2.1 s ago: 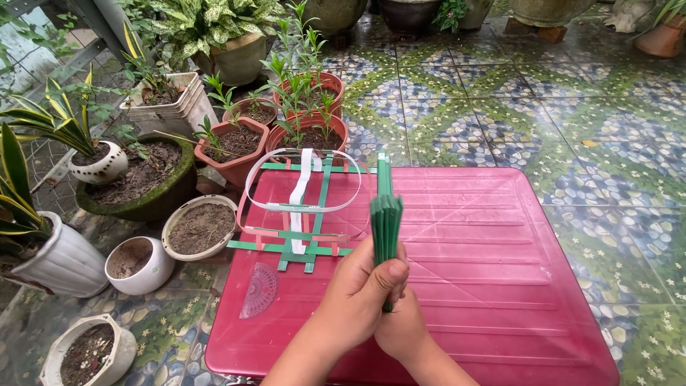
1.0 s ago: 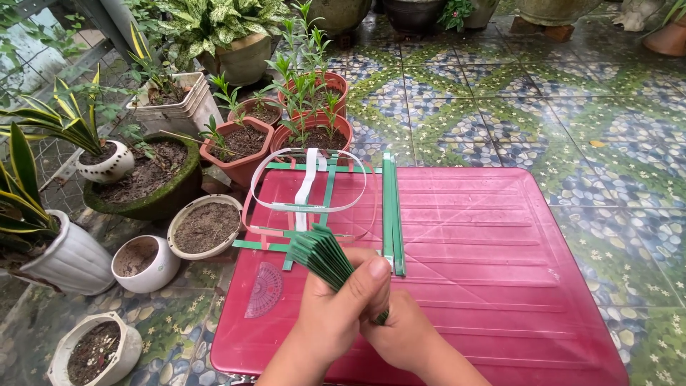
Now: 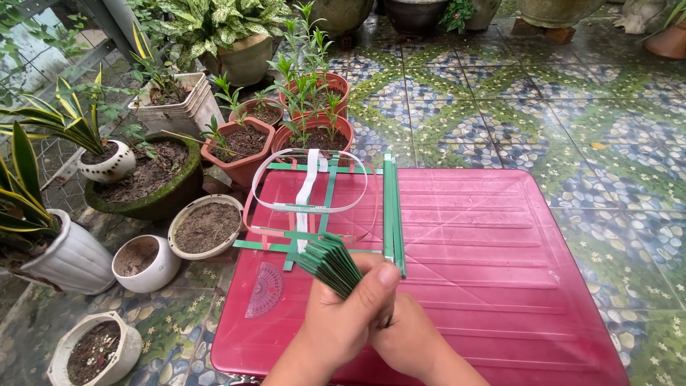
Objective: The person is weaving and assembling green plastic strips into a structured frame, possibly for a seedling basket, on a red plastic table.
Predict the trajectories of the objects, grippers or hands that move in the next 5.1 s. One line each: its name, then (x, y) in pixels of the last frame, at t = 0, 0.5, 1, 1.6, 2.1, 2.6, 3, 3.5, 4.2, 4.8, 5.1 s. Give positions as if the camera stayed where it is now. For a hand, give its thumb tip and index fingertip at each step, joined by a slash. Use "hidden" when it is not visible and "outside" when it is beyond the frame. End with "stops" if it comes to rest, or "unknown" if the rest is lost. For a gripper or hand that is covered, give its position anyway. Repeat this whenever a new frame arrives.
bundle of green plastic strips: (347, 281) (340, 303) (342, 306) (335, 309) (376, 243) (466, 246) (406, 220) (354, 285) (362, 303) (366, 298) (367, 303)
left hand: (395, 269)/(381, 312) (272, 286)/(330, 311) (301, 265)/(321, 319) (270, 284)/(295, 324) (253, 234)/(326, 200) (238, 224)/(283, 201) (280, 250)/(332, 192) (266, 233)/(323, 279) (301, 288)/(322, 335) (305, 280)/(327, 328) (310, 280)/(327, 330)
right hand: (363, 372)/outside (370, 313)/(392, 330) (373, 312)/(394, 329) (369, 315)/(401, 328) (386, 282)/(410, 301) (427, 252)/(454, 281) (407, 273)/(440, 298) (402, 299)/(414, 313) (405, 302)/(410, 309) (389, 301)/(403, 313) (386, 307)/(398, 321)

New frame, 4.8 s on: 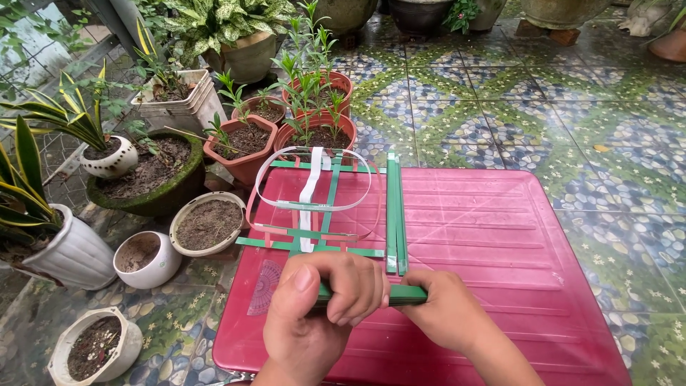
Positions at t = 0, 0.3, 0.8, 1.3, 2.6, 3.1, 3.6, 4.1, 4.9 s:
bundle of green plastic strips: (370, 294) (372, 298) (362, 296) (364, 296) (539, 194) (492, 208) (559, 197) (382, 235) (388, 256)
left hand: (314, 272)/(334, 321) (318, 273)/(334, 324) (301, 267)/(324, 316) (353, 267)/(381, 310) (329, 226)/(340, 180) (308, 227)/(341, 181) (304, 228)/(340, 182) (352, 248)/(358, 188) (383, 241)/(352, 189)
right hand: (392, 299)/(406, 310) (389, 304)/(401, 318) (407, 300)/(423, 314) (401, 305)/(406, 317) (449, 253)/(468, 283) (440, 255)/(459, 292) (456, 249)/(465, 282) (411, 278)/(438, 295) (411, 276)/(437, 299)

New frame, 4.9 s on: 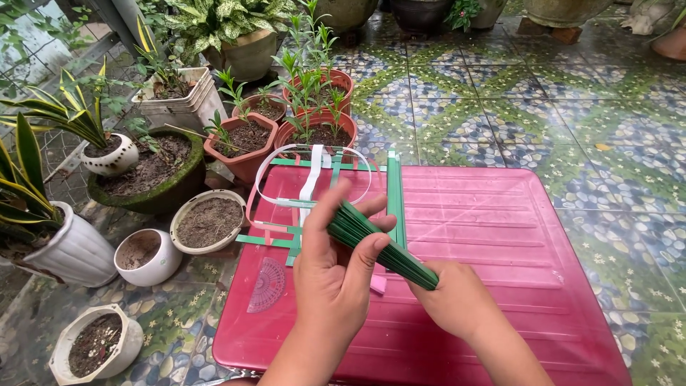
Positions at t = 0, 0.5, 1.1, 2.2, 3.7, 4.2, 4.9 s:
bundle of green plastic strips: (386, 252) (382, 253) (389, 254) (590, 197) (385, 250) stops
left hand: (380, 237)/(349, 184) (369, 230)/(349, 197) (379, 233)/(331, 178) (364, 250)/(347, 183) (389, 237)/(317, 176) (382, 243)/(355, 202) (372, 233)/(375, 229)
right hand: (409, 273)/(435, 296) (399, 289)/(420, 295) (420, 277)/(442, 294) (474, 242)/(495, 272) (411, 279)/(436, 293) (415, 281)/(436, 295) (419, 283)/(433, 299)

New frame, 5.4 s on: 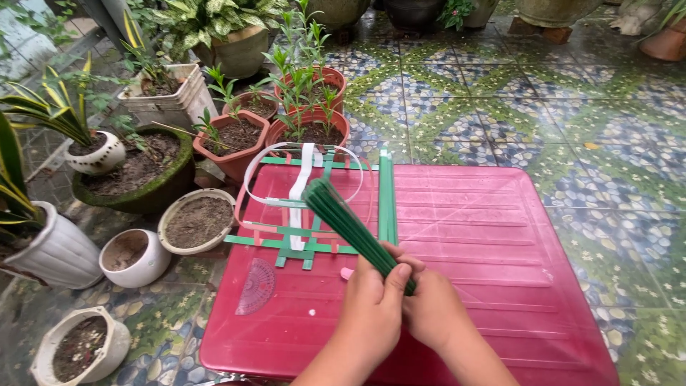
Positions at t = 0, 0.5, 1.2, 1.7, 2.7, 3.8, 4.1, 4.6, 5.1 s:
bundle of green plastic strips: (362, 240) (364, 230) (364, 245) (375, 258) (384, 269) (392, 279) (391, 278) stops
single green plastic strip: hidden hidden hidden hidden hidden hidden hidden (409, 277) (454, 281)
left hand: (401, 265)/(403, 257) (396, 265)/(394, 246) (378, 252)/(386, 241) (391, 258)/(399, 249) (402, 268)/(404, 271) (397, 272)/(403, 273) (402, 275)/(409, 271) (403, 275)/(409, 273) (401, 277)/(402, 269)
right hand: (385, 287)/(375, 254) (374, 285)/(368, 298) (384, 304)/(371, 293) (404, 265)/(402, 263) (402, 267)/(399, 267) (403, 264)/(396, 264) (403, 266)/(394, 263) (406, 262)/(399, 259) (448, 268)/(459, 256)

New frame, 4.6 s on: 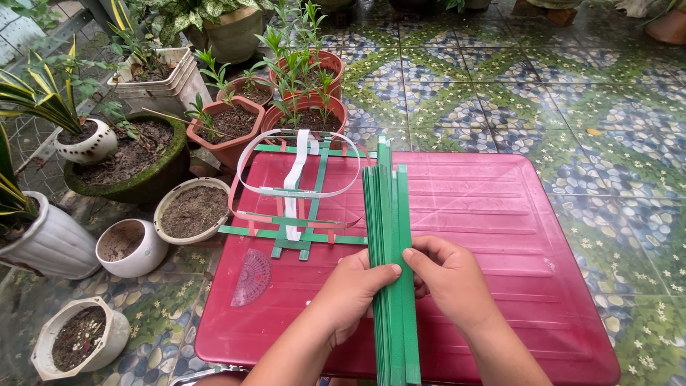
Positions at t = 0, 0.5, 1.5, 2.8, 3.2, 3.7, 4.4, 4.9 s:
bundle of green plastic strips: (389, 271) (385, 272) (385, 273) (406, 235) (416, 240) (433, 245) (417, 253) (405, 243)
single green plastic strip: (408, 271) (454, 274) (462, 269) stops
left hand: (402, 268)/(408, 265) (399, 269)/(400, 261) (399, 266)/(407, 261) (410, 271)/(409, 243) (412, 275)/(415, 262) (422, 285)/(425, 239) (412, 289)/(423, 270) (409, 285)/(411, 278)
right hand: (405, 254)/(398, 250) (447, 258)/(459, 247) (420, 255)/(420, 254) (410, 259)/(409, 270) (408, 263)/(409, 255) (413, 263)/(403, 248) (401, 274)/(390, 257) (456, 266)/(467, 254)

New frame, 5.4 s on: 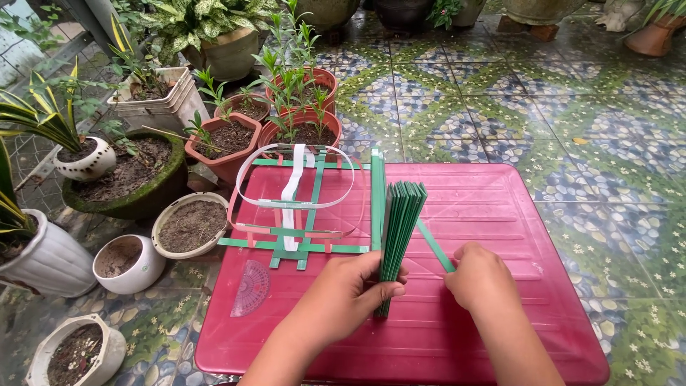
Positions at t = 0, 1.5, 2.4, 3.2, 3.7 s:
bundle of green plastic strips: (396, 247) (399, 242) (420, 252) (361, 297) (355, 304)
left hand: (399, 286)/(405, 278) (403, 283)/(395, 278) (385, 297)/(387, 277) (331, 303)/(356, 298) (328, 305)/(356, 291)
right hand: (454, 279)/(457, 267) (402, 263)/(399, 276) (405, 249)/(404, 271) (407, 279)/(408, 274) (388, 321)/(384, 300)

